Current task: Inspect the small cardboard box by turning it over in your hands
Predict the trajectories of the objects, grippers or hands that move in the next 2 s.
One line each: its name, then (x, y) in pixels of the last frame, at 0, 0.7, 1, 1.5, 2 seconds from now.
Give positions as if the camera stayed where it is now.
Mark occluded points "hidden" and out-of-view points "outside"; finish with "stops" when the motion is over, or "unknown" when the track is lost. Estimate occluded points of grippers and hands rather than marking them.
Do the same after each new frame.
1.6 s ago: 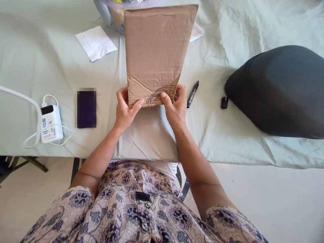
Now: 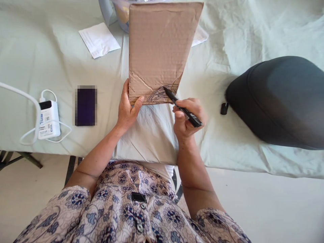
black marker pen: (183, 107) (192, 91) (195, 85) (186, 88) (186, 88)

